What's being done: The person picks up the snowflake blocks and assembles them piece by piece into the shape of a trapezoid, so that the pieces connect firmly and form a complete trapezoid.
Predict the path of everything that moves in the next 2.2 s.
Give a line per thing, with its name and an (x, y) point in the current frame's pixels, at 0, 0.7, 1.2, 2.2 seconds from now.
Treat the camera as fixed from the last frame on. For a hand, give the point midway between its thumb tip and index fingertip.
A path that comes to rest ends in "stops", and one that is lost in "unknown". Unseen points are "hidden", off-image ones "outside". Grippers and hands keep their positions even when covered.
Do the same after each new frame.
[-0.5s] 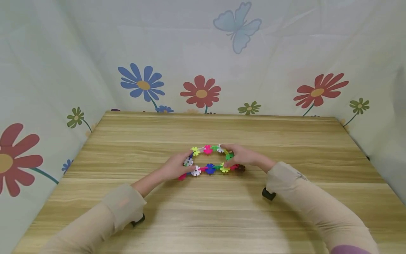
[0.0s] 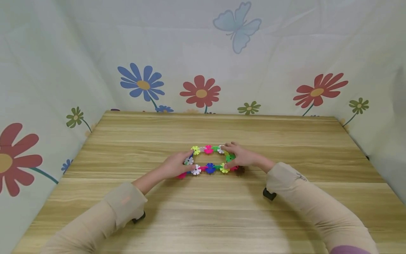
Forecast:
colorful snowflake block trapezoid: (209, 161) (210, 160) (205, 158) (189, 147)
left hand: (192, 157) (187, 164) (182, 162) (166, 151)
right hand: (217, 155) (226, 157) (223, 161) (206, 149)

